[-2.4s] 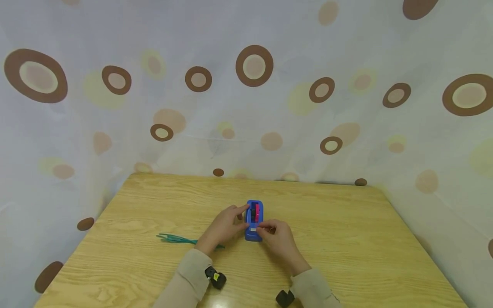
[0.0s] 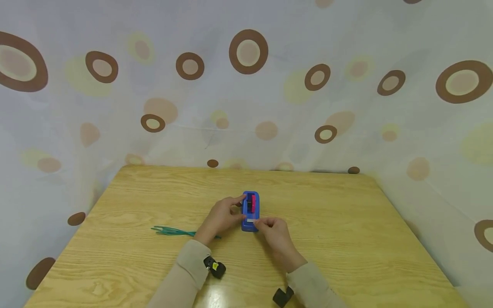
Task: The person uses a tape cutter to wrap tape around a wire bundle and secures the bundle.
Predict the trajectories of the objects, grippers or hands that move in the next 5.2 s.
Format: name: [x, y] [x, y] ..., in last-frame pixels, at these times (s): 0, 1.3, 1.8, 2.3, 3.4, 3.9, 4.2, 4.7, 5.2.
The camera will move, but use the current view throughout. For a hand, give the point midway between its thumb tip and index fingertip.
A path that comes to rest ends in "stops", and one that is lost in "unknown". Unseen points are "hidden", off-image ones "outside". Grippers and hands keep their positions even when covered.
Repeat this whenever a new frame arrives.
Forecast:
clear tape strip: [253, 217] [254, 223] [254, 224] [254, 225] [254, 229] stops
right hand: [260, 220] [260, 227] [261, 228] [260, 230] [260, 236] stops

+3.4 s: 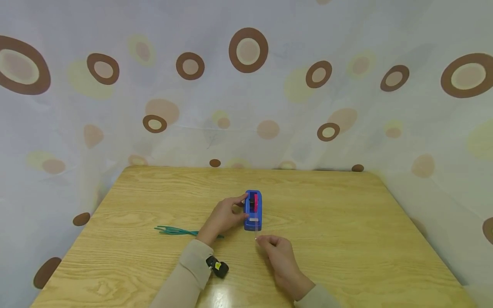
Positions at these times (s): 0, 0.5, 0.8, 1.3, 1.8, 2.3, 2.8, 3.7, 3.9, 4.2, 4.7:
left hand: [254, 202] [254, 202] [254, 202] [252, 199] [249, 202] [239, 202] [226, 207] [207, 220] [205, 221] [203, 222] [201, 226]

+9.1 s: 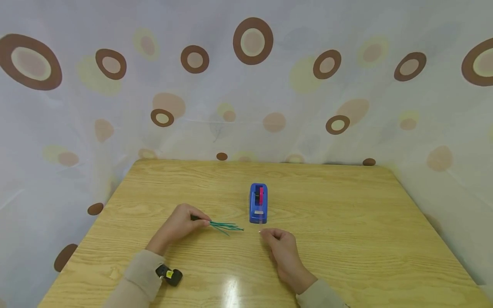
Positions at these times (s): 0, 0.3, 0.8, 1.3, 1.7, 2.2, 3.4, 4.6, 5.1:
green wire bundle: [210, 223] [215, 222] [221, 222] [228, 221] [233, 221] [239, 222] [251, 220] [258, 224] [259, 226]
left hand: [218, 219] [223, 218] [228, 219] [235, 218] [239, 219] [246, 218] [257, 218] [263, 221] [264, 223]

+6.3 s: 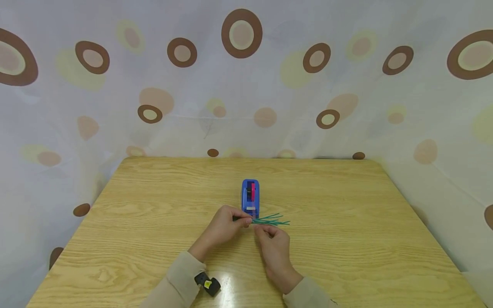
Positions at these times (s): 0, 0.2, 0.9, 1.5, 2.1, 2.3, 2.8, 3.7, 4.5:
right hand: [261, 223] [261, 223] [260, 223] [259, 226] [260, 231] [261, 229] [263, 218] [264, 198] [264, 201]

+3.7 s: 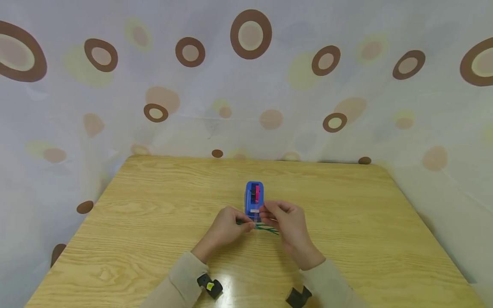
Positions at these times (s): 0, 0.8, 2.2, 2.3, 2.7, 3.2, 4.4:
right hand: [269, 201] [268, 203] [261, 222] stops

